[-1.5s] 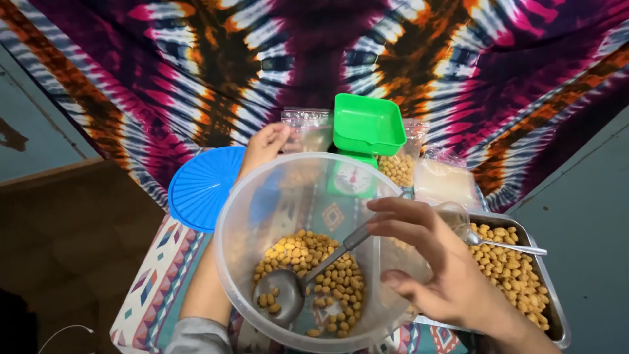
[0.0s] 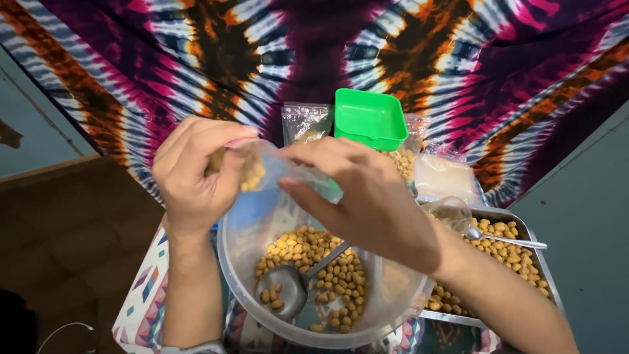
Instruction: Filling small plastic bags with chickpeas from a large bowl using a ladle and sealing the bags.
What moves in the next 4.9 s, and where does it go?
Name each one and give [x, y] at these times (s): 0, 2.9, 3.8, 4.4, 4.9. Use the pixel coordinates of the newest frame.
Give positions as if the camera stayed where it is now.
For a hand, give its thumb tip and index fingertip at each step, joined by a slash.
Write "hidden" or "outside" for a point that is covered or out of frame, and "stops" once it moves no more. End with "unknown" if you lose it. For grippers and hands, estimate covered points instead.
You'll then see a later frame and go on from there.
clear zip bag of chickpeas: [258, 169] [252, 125] [247, 134] [246, 126] [183, 110]
left hand: [244, 138]/[247, 132] [283, 164]/[309, 161] [289, 173]/[304, 165] [283, 164]/[304, 161] [287, 134]/[284, 127]

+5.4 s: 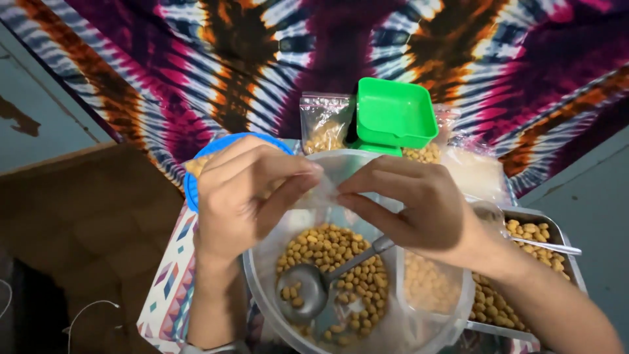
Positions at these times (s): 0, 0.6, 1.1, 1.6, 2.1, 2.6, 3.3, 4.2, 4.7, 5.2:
clear zip bag of chickpeas: [280, 182] [276, 177] [275, 161] [285, 170] [287, 171] [299, 167] [319, 191] [335, 184] [374, 140] [349, 139]
left hand: [314, 172]/[312, 168] [347, 219]/[295, 217] [337, 203]/[318, 211] [308, 220]/[277, 226] [248, 197]/[258, 144] [255, 159]/[257, 129] [327, 198]/[317, 170] [316, 167]/[313, 165] [321, 180]/[321, 155] [321, 170]/[304, 171]
right hand: [342, 203]/[339, 194] [341, 202]/[369, 214] [343, 207]/[355, 221] [369, 156]/[372, 181] [368, 161]/[372, 186] [397, 156]/[383, 188] [344, 191]/[342, 189] [364, 163]/[360, 137] [411, 121]/[414, 112] [357, 169]/[374, 116]

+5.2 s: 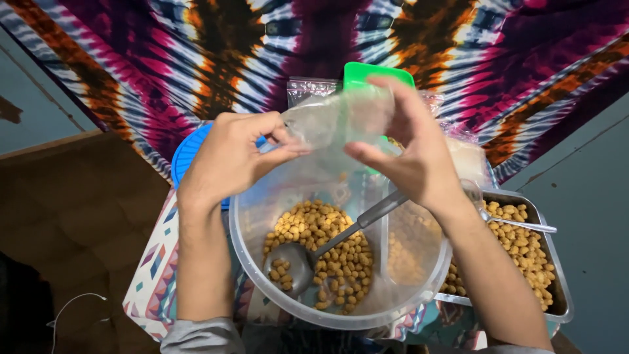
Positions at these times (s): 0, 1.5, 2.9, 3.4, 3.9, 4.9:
clear zip bag of chickpeas: [336, 120] [321, 97] [327, 104] [339, 112] [342, 116] [370, 131]
left hand: [309, 153]/[291, 154] [307, 142]/[293, 154] [300, 137]/[290, 142] [299, 137]/[289, 143] [299, 138]/[292, 141] [306, 156]/[302, 153]
right hand: [345, 150]/[361, 95] [333, 173]/[378, 71] unknown

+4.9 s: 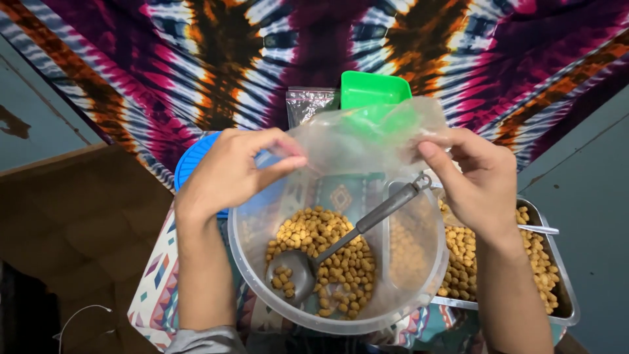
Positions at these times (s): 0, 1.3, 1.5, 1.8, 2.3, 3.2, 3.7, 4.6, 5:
clear zip bag of chickpeas: [366, 138] [330, 177] [329, 170] [329, 173] [334, 173] [487, 129] [454, 153] stops
left hand: [304, 163]/[300, 160] [282, 141]/[278, 142] [277, 135]/[272, 136] [270, 133]/[264, 134] [318, 160]/[318, 128] [274, 135]/[268, 95] [267, 139]/[261, 99] [267, 138]/[268, 104] [265, 139]/[265, 107]
right hand: [422, 146]/[420, 143] [397, 193]/[391, 169] [400, 184]/[399, 184] [407, 189]/[410, 186] [353, 174]/[347, 163] [518, 109]/[510, 119] [435, 163]/[453, 141] [459, 160]/[479, 167] [465, 165]/[469, 162]

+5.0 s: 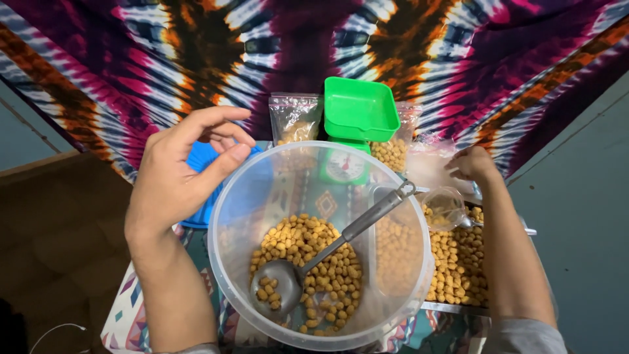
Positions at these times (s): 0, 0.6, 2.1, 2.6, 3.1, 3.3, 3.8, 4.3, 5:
clear zip bag of chickpeas: [432, 163] [434, 164] [444, 147] [422, 171] stops
clear zip bag of chickpeas: [296, 121] [296, 121] [296, 121] [296, 121] [296, 121] [296, 121] [287, 131] [285, 137] [242, 124]
left hand: [245, 148]/[244, 116] [244, 150]/[246, 118] [248, 150]/[248, 119] [246, 139]/[252, 122] [249, 98]/[241, 89] [272, 120]/[253, 111] [277, 130]/[275, 131] [281, 124]/[283, 126] [239, 107]/[243, 111]
right hand: [445, 169]/[450, 166] [449, 161]/[457, 173] [470, 136]/[472, 138] [430, 165]/[438, 161] [419, 177]/[403, 155] [375, 277]/[351, 250] [361, 277]/[342, 253] [356, 274]/[339, 250] [348, 278]/[330, 250]

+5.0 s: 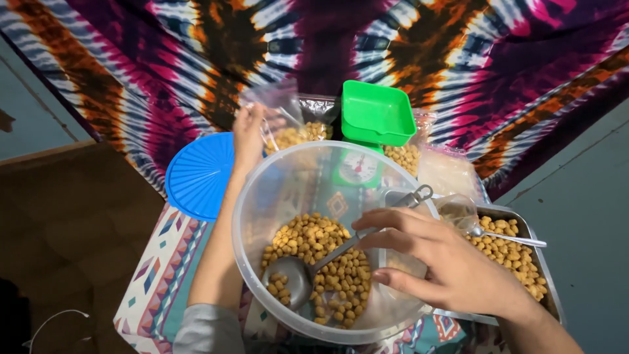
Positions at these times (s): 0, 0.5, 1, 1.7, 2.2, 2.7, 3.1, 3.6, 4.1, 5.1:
clear zip bag of chickpeas: [278, 120] [188, 110] hidden hidden hidden [289, 159] [272, 155] [268, 152] [267, 154] [290, 161]
left hand: [261, 105]/[264, 109] [146, 77]/[153, 77] [249, 148]/[234, 136] [285, 163]/[283, 146] [321, 167]/[285, 119] [333, 178]/[288, 186] [300, 188]/[290, 200] [319, 181]/[300, 193] [343, 196]/[297, 202] [287, 207]/[243, 215]
right hand: [374, 276]/[356, 247] [385, 235]/[366, 228] [301, 194]/[295, 154] [303, 197]/[303, 189] [305, 206]/[313, 211] [320, 191]/[338, 200] [321, 204]/[331, 210] [334, 181]/[356, 205] [331, 201]/[326, 210] [370, 158]/[391, 193]

